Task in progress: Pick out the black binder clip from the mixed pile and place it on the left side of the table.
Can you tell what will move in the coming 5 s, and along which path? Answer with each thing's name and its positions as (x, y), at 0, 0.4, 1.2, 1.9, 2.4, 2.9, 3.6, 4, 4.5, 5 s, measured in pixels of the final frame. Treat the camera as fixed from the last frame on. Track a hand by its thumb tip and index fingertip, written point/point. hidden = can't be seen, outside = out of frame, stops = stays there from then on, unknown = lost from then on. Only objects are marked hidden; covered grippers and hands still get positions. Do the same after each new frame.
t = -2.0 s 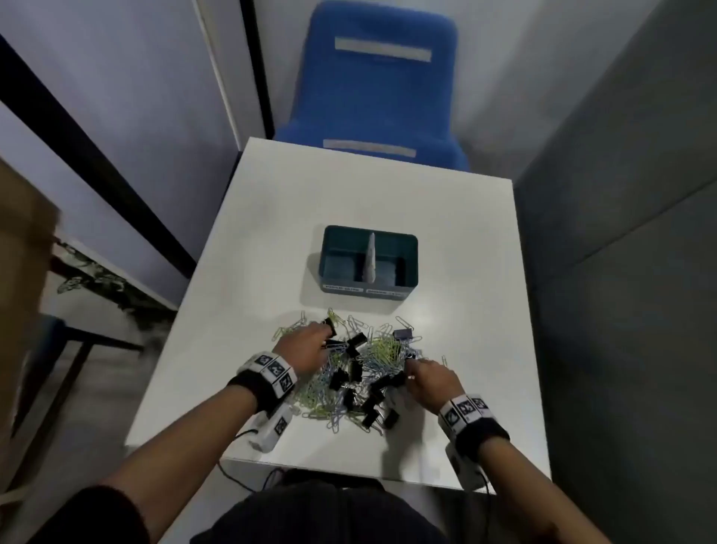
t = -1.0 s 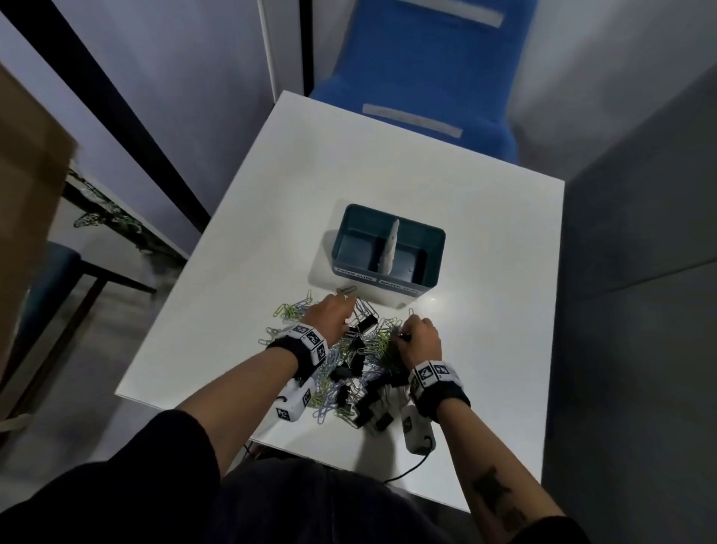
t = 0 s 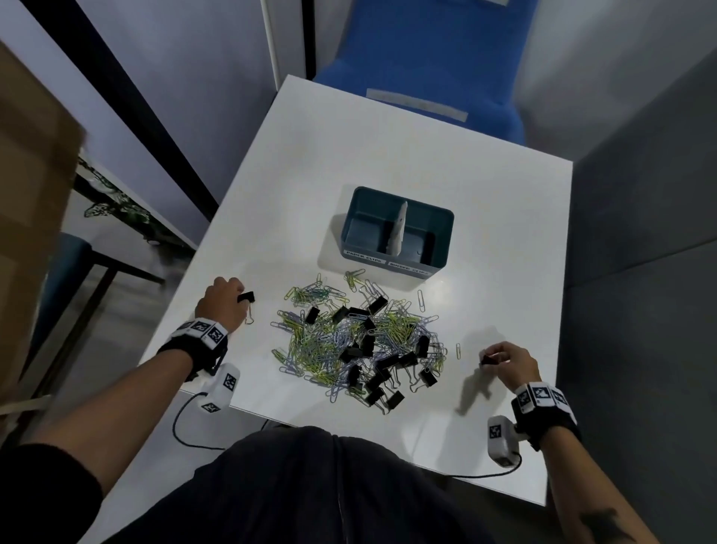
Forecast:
black binder clip: (311, 315) (311, 315) (273, 323) (237, 331) (237, 338) stops
black binder clip: (339, 315) (339, 315) (339, 315) (339, 315) (339, 315) hidden hidden (320, 296) (263, 273) (264, 285)
black binder clip: (422, 345) (422, 345) (414, 343) (468, 356) (467, 367) stops
black binder clip: (427, 377) (427, 377) (427, 377) (427, 377) (427, 377) (419, 380) (412, 374) (416, 376) (444, 366) (471, 366)
left hand: (243, 302)/(240, 293) (296, 329)/(285, 306) (337, 320)/(330, 317) (242, 342)/(244, 334) (296, 370)/(293, 348) (342, 325)/(359, 303) (330, 324)/(339, 305) (319, 297)/(329, 284) (266, 279)/(265, 267) (311, 350)/(309, 325)
right hand: (485, 372)/(485, 360) (439, 362)/(450, 348) (417, 355)/(422, 338) (469, 362)/(480, 352) (468, 381)/(474, 373) (413, 400)/(417, 375) (403, 387)/(416, 375) (402, 375)/(420, 370) (428, 366)/(442, 358) (458, 357)/(476, 346)

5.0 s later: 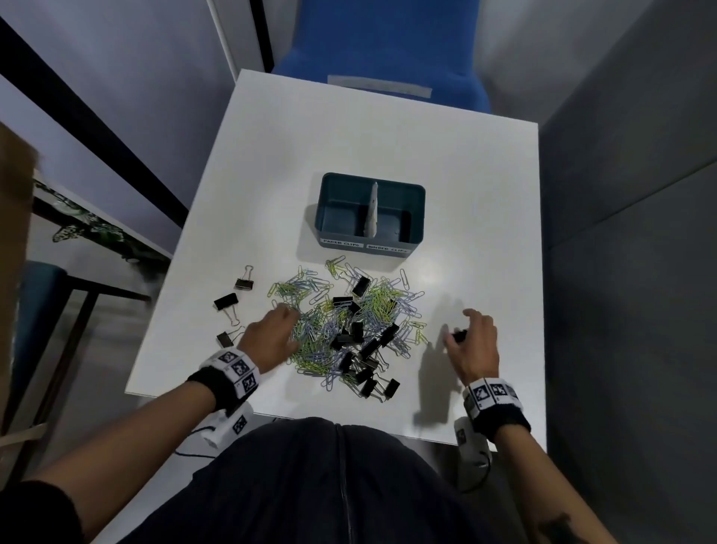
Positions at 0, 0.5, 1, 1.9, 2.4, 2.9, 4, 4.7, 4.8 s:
black binder clip: (391, 388) (391, 386) (402, 370) (446, 358) (469, 352) stops
black binder clip: hidden hidden hidden (376, 343) (382, 340) (388, 336) (450, 335) (460, 347) (460, 347)
left hand: (300, 342)/(296, 318) (350, 352)/(370, 329) (351, 322)/(357, 319) (252, 310)/(250, 305) (344, 357)/(361, 327) (344, 336)/(344, 328) (237, 304)/(235, 296) (319, 314)/(337, 299) (321, 318)/(335, 298)
right hand: (446, 328)/(462, 316) (388, 396)/(387, 376) (387, 374)/(395, 367) (435, 351)/(442, 335) (370, 365)/(368, 336) (383, 349)/(386, 333) (444, 339)/(454, 324) (392, 354)/(389, 336) (394, 351)/(395, 335)

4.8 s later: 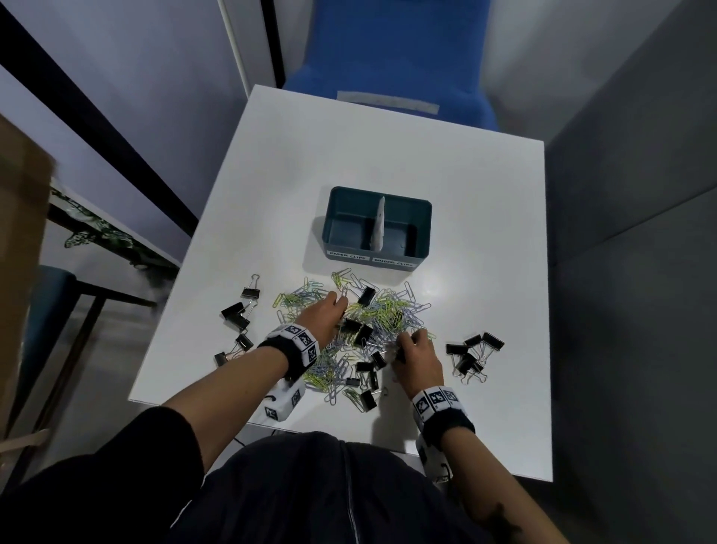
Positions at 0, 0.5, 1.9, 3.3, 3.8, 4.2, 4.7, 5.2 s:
black binder clip: (331, 310) (327, 311) (297, 307) (329, 301) (290, 289) (239, 320) (248, 326) (257, 331)
black binder clip: hidden hidden hidden hidden hidden hidden (363, 331) (340, 313)
black binder clip: (401, 352) (401, 369) (401, 369) (401, 369) (401, 369) (401, 369) (399, 368) (392, 354)
left hand: (326, 330)/(340, 310) (347, 322)/(335, 314) (307, 316)/(315, 312) (339, 311)/(349, 308) (302, 293)/(306, 290) (240, 300)/(241, 298) (303, 309)/(307, 302) (355, 338)/(378, 324)
right hand: (398, 366)/(399, 349) (406, 345)/(415, 340) (386, 350)/(389, 336) (368, 319)/(368, 327) (389, 320)/(390, 329) (393, 340)/(399, 337) (398, 383)/(393, 360) (389, 364)/(392, 351)

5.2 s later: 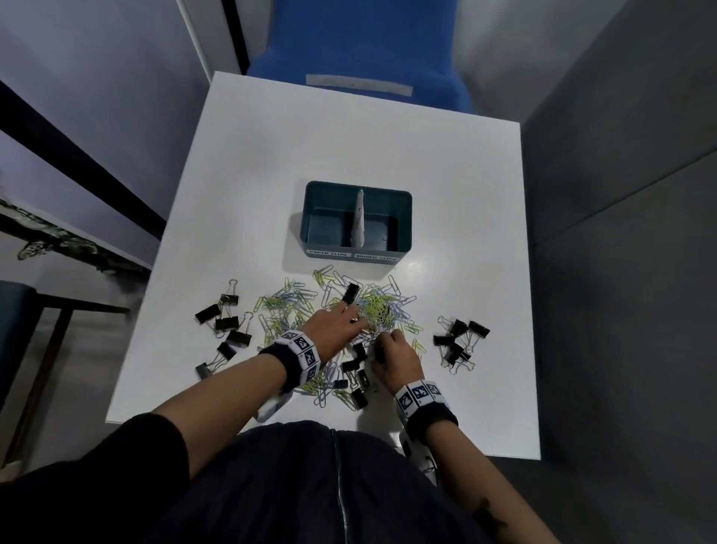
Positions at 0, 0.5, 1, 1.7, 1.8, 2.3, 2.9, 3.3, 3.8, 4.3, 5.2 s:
black binder clip: (324, 313) (296, 296) (265, 276) (232, 286) stops
black binder clip: (358, 398) (358, 398) (358, 398) (358, 398) (358, 398) (358, 398) (358, 398) (325, 368) (283, 331) (239, 292) (234, 272)
black binder clip: (380, 351) (383, 345) (458, 325) (441, 326) stops
black binder clip: hidden hidden (364, 369) (364, 369) (364, 369) (361, 374) (377, 362) (392, 353) (394, 343) (464, 324) (466, 317)
left hand: (341, 337)/(364, 321) (342, 329)/(348, 306) (282, 285)/(274, 276) (259, 323)/(254, 310) (271, 343)/(264, 316) (295, 340)/(300, 315) (311, 366)/(319, 345) (352, 402)/(362, 398) (354, 373)/(355, 371) (244, 301)/(245, 300) (301, 342)/(306, 320)
right hand: (377, 361)/(380, 347) (374, 350)/(378, 338) (450, 329)/(444, 322) (448, 328)/(448, 319) (426, 338)/(428, 327) (360, 383)/(357, 358) (379, 370)/(377, 359) (387, 363)/(389, 351) (388, 355)/(392, 340) (455, 332)/(461, 322) (405, 350)/(408, 329)

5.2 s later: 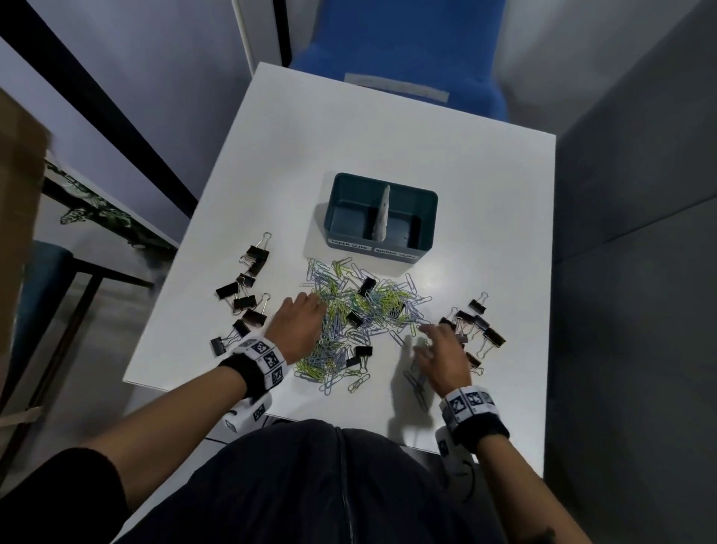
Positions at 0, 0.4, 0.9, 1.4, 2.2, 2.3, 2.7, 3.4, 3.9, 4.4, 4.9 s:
black binder clip: (354, 320) (359, 323) (318, 313) (274, 302) stops
black binder clip: (353, 361) (353, 361) (353, 361) (353, 361) hidden hidden hidden hidden hidden (327, 303) (318, 304)
black binder clip: (363, 351) (366, 353) (370, 355) (371, 353) (471, 320) (471, 321) (475, 329) stops
black binder clip: hidden hidden hidden hidden (397, 310) (397, 310) (391, 317) (381, 329) (385, 327) stops
left hand: (314, 329)/(321, 308) (349, 346)/(366, 325) (343, 319)/(349, 311) (264, 312)/(273, 301) (328, 366)/(343, 363) (330, 363)/(347, 359) (332, 360)/(347, 354) (337, 348)/(359, 335) (350, 346)/(351, 329) (334, 315)/(329, 301) (336, 312)/(333, 308)
right hand: (415, 348)/(421, 329) (371, 381)/(356, 348) (366, 365)/(370, 349) (369, 361)/(367, 346) (473, 327)/(476, 320) (467, 323)/(472, 316) (381, 335)/(383, 316) (383, 337)/(384, 326) (380, 336)/(389, 328) (396, 328)/(400, 329) (383, 336)/(388, 326)

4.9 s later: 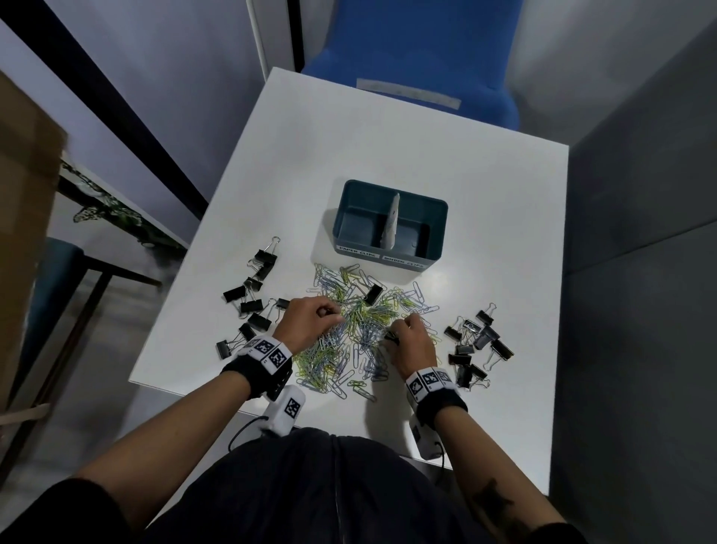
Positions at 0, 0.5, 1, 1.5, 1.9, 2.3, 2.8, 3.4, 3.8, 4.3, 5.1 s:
black binder clip: (325, 312) (333, 328) (331, 323) (329, 319) (332, 312) (325, 305) (342, 314) (343, 317) (364, 316) (378, 310) (373, 301)
black binder clip: (392, 335) (395, 334) (392, 337) (401, 341) (402, 341) (410, 341) (408, 335) (466, 339) (467, 345) (469, 353) (469, 353)
left hand: (343, 320)/(340, 316) (329, 322)/(340, 313) (330, 339)/(339, 328) (331, 326)/(339, 311) (340, 321)/(341, 309) (340, 314)/(341, 305) (341, 318)/(344, 310) (336, 317)/(340, 310) (353, 314)/(358, 308) (369, 309)/(372, 302) (360, 303)/(364, 296)
right hand: (388, 345)/(394, 335) (404, 342)/(405, 333) (394, 343)/(394, 335) (413, 342)/(411, 332) (404, 350)/(402, 335) (404, 347)/(405, 333) (392, 337)/(386, 327) (461, 344)/(453, 338) (418, 325)/(419, 321) (388, 303)/(381, 305) (369, 333)/(373, 319)

